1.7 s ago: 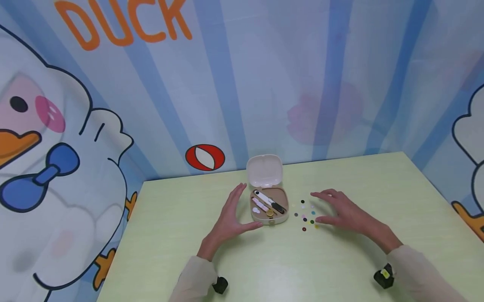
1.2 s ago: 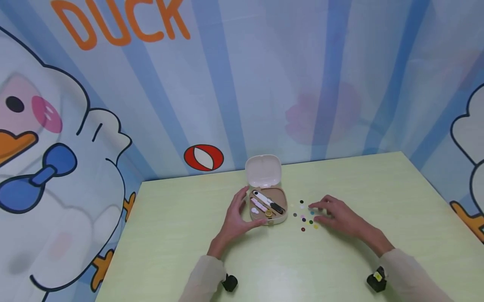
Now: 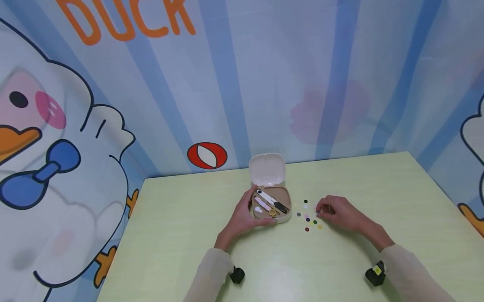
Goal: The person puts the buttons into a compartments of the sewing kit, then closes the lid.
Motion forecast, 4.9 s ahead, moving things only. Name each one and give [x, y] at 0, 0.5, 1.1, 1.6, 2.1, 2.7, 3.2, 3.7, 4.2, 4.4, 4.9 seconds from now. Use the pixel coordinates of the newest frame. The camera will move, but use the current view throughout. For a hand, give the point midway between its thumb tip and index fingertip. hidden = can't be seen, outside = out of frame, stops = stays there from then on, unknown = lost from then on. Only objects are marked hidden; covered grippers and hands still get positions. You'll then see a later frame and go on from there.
light blue button: [317, 211] [313, 211] hidden hidden [288, 204] stops
translucent white button: [316, 207] [316, 207] [316, 207] [316, 207] [316, 207] [316, 207] [316, 207] [315, 211] [316, 212] [315, 213] [305, 205]
right hand: [311, 209] [307, 207] [284, 198] [283, 198] [290, 194] [308, 203] [310, 205] [310, 206] [310, 208] [309, 208] [300, 201]

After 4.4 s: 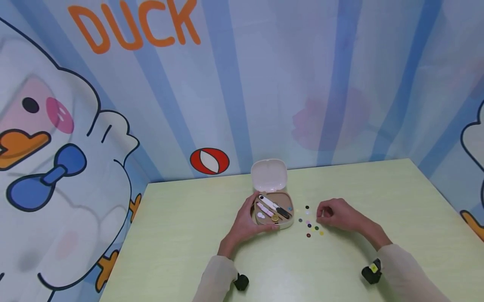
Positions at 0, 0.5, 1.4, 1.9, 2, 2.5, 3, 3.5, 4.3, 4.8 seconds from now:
translucent white button: [317, 218] [307, 210] [289, 203] stops
black button: [307, 207] [307, 207] [307, 207] [307, 207] [307, 207] [307, 207] [307, 207] [306, 207] [307, 207] [295, 202]
right hand: [311, 214] [301, 206] [285, 200] [283, 199] [284, 199] [292, 196] [300, 200] [302, 204] [302, 204] [291, 199]

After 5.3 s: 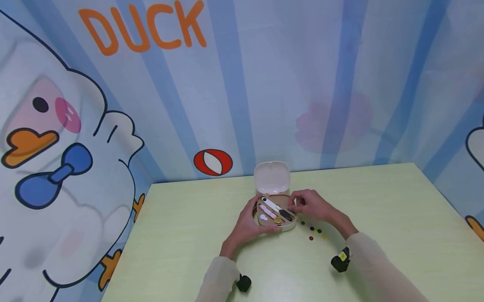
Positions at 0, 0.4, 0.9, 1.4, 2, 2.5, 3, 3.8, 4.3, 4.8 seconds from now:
white button: [310, 215] [310, 215] [310, 215] [310, 215] [310, 215] [310, 217] [311, 217] [305, 211] [293, 204] [285, 205]
right hand: [285, 204] [284, 203] [286, 198] [297, 200] [304, 208] [304, 212] [305, 213] [300, 207] [289, 202] [281, 201]

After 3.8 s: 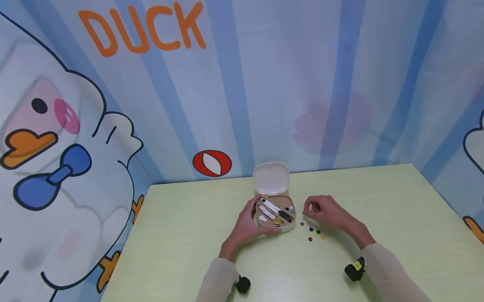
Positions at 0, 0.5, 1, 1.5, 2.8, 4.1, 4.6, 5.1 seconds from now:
white button: [304, 211] [292, 205] [284, 206] stops
pale yellow button: [299, 215] [299, 215] [299, 215] [299, 215] [299, 215] [299, 217] [299, 214] [294, 202]
right hand: [299, 208] [288, 203] [281, 202] [280, 201] [292, 205] [295, 213] [295, 209] [291, 199]

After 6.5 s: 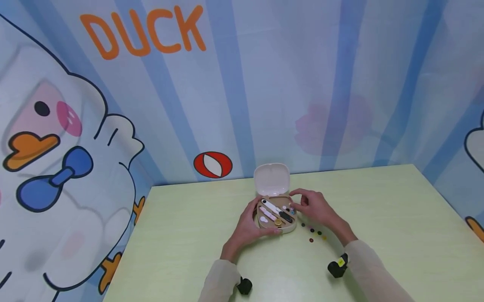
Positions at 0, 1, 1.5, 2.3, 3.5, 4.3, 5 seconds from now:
yellow button: [324, 237] [324, 237] [324, 237] [325, 237] [303, 211] [289, 205] [288, 206]
right hand: [286, 197] [307, 219] [315, 229] [317, 231] [297, 208] [284, 203] [289, 199]

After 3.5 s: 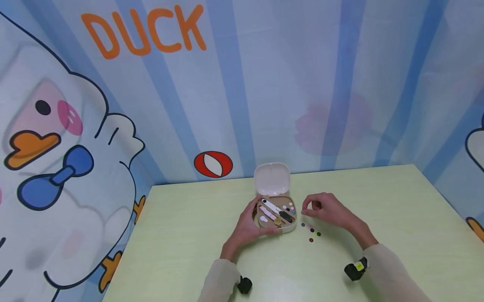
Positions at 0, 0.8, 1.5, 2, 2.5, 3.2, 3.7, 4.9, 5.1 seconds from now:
yellow button: [303, 211] [289, 205] stops
dark green button: [319, 234] [319, 234] [319, 234] [319, 234] [319, 234] [318, 233] [312, 220] [283, 203] [282, 202]
right hand: [297, 208] [285, 202] [289, 199] [303, 215] [311, 228] [312, 228] [307, 217] [279, 199] [278, 199]

